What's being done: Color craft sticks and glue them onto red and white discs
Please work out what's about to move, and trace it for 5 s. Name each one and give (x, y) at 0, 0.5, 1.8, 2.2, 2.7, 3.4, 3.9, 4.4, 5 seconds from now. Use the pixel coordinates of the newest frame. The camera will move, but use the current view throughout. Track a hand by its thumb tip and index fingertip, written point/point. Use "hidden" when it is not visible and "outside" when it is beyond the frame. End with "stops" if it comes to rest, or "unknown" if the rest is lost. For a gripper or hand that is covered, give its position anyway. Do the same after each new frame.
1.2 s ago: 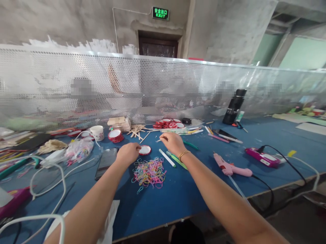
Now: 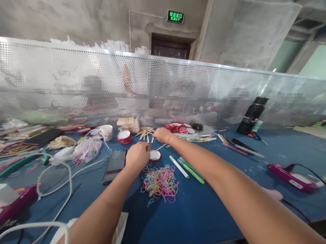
wooden craft stick: hidden hidden hidden (148, 132) (155, 141) (145, 153) (150, 151) (151, 149) (157, 148)
right hand: (157, 137)/(155, 138) (152, 142)/(151, 142) (151, 143)/(151, 142) (157, 129)/(155, 130) (159, 145)/(162, 146) (197, 160)/(197, 158) (197, 161)/(198, 159) (199, 167)/(202, 166) (200, 165)/(199, 163)

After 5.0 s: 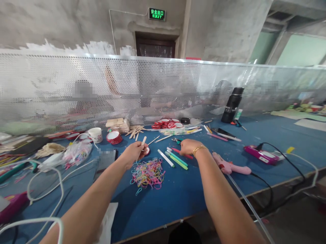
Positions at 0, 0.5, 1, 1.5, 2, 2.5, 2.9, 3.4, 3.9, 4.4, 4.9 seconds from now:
pink marker: (182, 153) (162, 139) (160, 140) (175, 131) (163, 138) (168, 136) (165, 137) (162, 139) (163, 138) (163, 138) (160, 140)
wooden craft stick: (142, 144) (145, 149) (149, 152) (160, 141) (151, 148) (156, 149) (153, 150) (152, 157) (153, 157) (154, 157) (149, 146)
left hand: (148, 146)/(147, 147) (149, 145)/(149, 145) (155, 147)/(152, 151) (159, 159)/(154, 164) (157, 152)/(151, 152) (159, 160)/(153, 157) (159, 155)/(153, 155) (158, 152)/(153, 152) (155, 145)/(155, 149) (155, 147)/(153, 148) (145, 138)/(145, 136)
right hand: (184, 156)/(183, 154) (163, 136)/(156, 134) (149, 142)/(157, 140) (165, 132)/(173, 129) (153, 140)/(159, 136) (157, 136)/(164, 134) (154, 138)/(161, 136) (152, 140)/(158, 139) (153, 139)/(158, 137) (153, 137)/(159, 136) (149, 142)/(156, 139)

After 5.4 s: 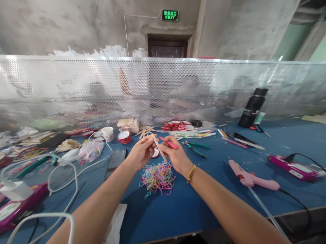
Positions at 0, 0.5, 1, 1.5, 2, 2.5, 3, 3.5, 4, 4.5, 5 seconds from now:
wooden craft stick: (160, 149) (161, 152) (160, 153) (157, 150) (161, 156) stops
left hand: (155, 137)/(155, 136) (156, 139)/(157, 138) (157, 141)/(156, 141) (160, 143)/(156, 145) (167, 152)/(162, 153) (166, 153)/(162, 153) (165, 150)/(162, 151) (166, 149)/(164, 152) stops
right hand: (159, 145)/(165, 142) (164, 140)/(166, 142) (160, 147)/(163, 140) (164, 142)/(164, 140) (163, 144)/(161, 143) (165, 143)/(165, 147) (164, 144)/(166, 147) stops

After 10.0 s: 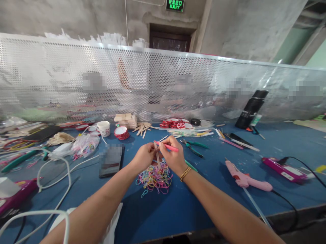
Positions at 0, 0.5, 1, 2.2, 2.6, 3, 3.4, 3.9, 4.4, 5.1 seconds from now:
pink marker: (169, 146) (168, 146) (168, 146) (168, 144) (171, 142) (173, 141) (172, 142) stops
right hand: (161, 143)/(163, 146) (161, 143)/(163, 146) (161, 143)/(163, 146) (159, 145)/(159, 140) (159, 144)/(162, 139) (167, 137)/(163, 136) (166, 139)/(165, 139) (164, 141)/(162, 144) (164, 141)/(164, 144) (165, 140)/(165, 144)

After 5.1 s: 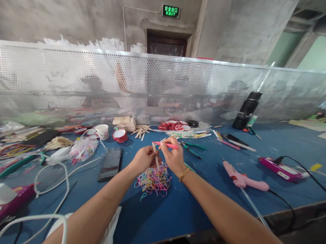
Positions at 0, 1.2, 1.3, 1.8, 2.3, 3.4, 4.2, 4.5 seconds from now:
right hand: (163, 142)/(163, 146) (163, 142)/(162, 146) (162, 143)/(162, 147) (163, 143)/(162, 146) (162, 143)/(161, 147) (164, 141)/(162, 140) (162, 144)/(161, 142) (163, 144)/(160, 144)

